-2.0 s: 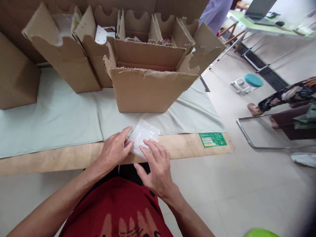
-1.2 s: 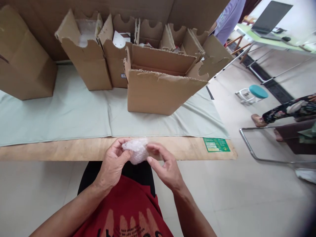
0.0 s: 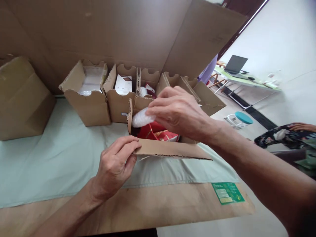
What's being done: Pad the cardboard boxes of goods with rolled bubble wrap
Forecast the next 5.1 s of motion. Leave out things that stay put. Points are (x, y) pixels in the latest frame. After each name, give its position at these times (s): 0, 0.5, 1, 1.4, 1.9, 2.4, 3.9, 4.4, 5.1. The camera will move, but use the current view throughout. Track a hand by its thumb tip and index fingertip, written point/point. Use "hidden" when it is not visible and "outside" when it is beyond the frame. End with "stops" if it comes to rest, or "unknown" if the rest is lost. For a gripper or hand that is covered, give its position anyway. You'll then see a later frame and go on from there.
small bubble wrap roll: (143, 118) outside stops
cardboard box with red packets: (163, 137) (157, 133) (162, 132) (140, 164) (146, 162) outside (22, 138) outside outside
left hand: (130, 151)/(141, 147) (127, 147)/(134, 135) (147, 141)/(137, 120) (104, 188)/(96, 164) (99, 197)/(89, 159) unknown
right hand: (149, 116)/(152, 122) (152, 125)/(142, 126) (193, 147)/(195, 132) (174, 186)/(176, 164) (176, 195)/(178, 173) (32, 142)/(46, 106) (91, 93)/(92, 94) (50, 102)/(47, 99) (77, 134)/(68, 127)

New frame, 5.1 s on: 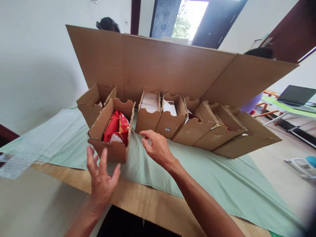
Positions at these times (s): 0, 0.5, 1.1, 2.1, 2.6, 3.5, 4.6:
cardboard box with red packets: (113, 132) (126, 110) stops
bubble wrap sheet: hidden hidden (46, 133) (151, 211) (173, 179) (172, 178) (169, 185)
left hand: (118, 160)/(106, 146) (128, 133)/(123, 116) (53, 143)/(51, 138) (151, 232)/outside (143, 181)/(151, 177) (160, 172)/(171, 161) (168, 184)/(169, 166)
right hand: (144, 138)/(138, 132) (143, 159)/(138, 157) (142, 156)/(139, 154) (160, 186)/(151, 172) (212, 181)/(207, 183) (197, 187)/(193, 191) (176, 181)/(175, 166)

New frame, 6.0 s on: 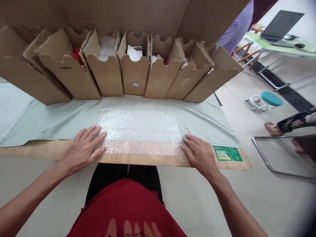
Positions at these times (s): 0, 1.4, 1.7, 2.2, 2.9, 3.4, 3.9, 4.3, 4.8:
bubble wrap sheet: (140, 132) (144, 127) (142, 127) (140, 128) (145, 140) (133, 142) (129, 125) (128, 124) (126, 128)
right hand: (180, 144)/(177, 138) (190, 142)/(181, 123) (181, 135)/(179, 133) (179, 130)/(184, 122) (164, 167)/(166, 148) (149, 179)/(141, 164) (136, 138)/(142, 121) (135, 150)/(129, 143) (137, 138)/(136, 130)

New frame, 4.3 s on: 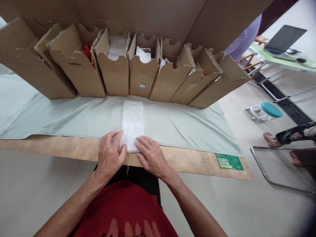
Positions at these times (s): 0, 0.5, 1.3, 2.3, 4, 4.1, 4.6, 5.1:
bubble wrap sheet: (133, 126) (130, 130) (131, 133) (126, 143) (255, 121) (208, 83) (85, 112) (84, 112)
cardboard box with red and white snack bags: (35, 61) (35, 61) (35, 61) (35, 61) (35, 61) (121, 125) (127, 128) (125, 126)
left hand: (124, 144)/(124, 133) (122, 143)/(123, 137) (121, 132)/(120, 125) (112, 143)/(112, 120) (90, 137)/(101, 126) (76, 136)/(91, 134) (75, 137)/(83, 137) (74, 135)/(85, 137)
right hand: (138, 152)/(133, 144) (142, 141)/(141, 132) (133, 139)/(132, 129) (124, 140)/(127, 142) (276, 112)/(275, 100) (207, 80)/(225, 67) (88, 109)/(87, 110) (85, 109)/(87, 110)

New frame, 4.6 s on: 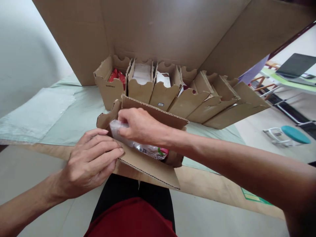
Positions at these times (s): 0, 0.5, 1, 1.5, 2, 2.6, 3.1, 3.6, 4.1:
bubble wrap sheet: (118, 130) (116, 129) (113, 134) (116, 132) hidden hidden hidden hidden hidden
cardboard box with red and white snack bags: (143, 144) (142, 141) (140, 140) (138, 135) (129, 112) (154, 108) (147, 131) (124, 136) hidden
left hand: (113, 153)/(123, 155) (113, 152)/(125, 155) (114, 153)/(125, 153) (116, 142)/(117, 127) (114, 142)/(112, 126) (134, 146)/(126, 126) (128, 161)/(113, 136) (115, 160)/(96, 135) unknown
right hand: (124, 128)/(123, 128) (121, 128)/(119, 128) (117, 135)/(118, 137) (173, 170)/(181, 147) (175, 151)/(179, 128) (196, 152)/(193, 136) (175, 151)/(176, 134) (149, 147)/(151, 128) (131, 141)/(129, 125)

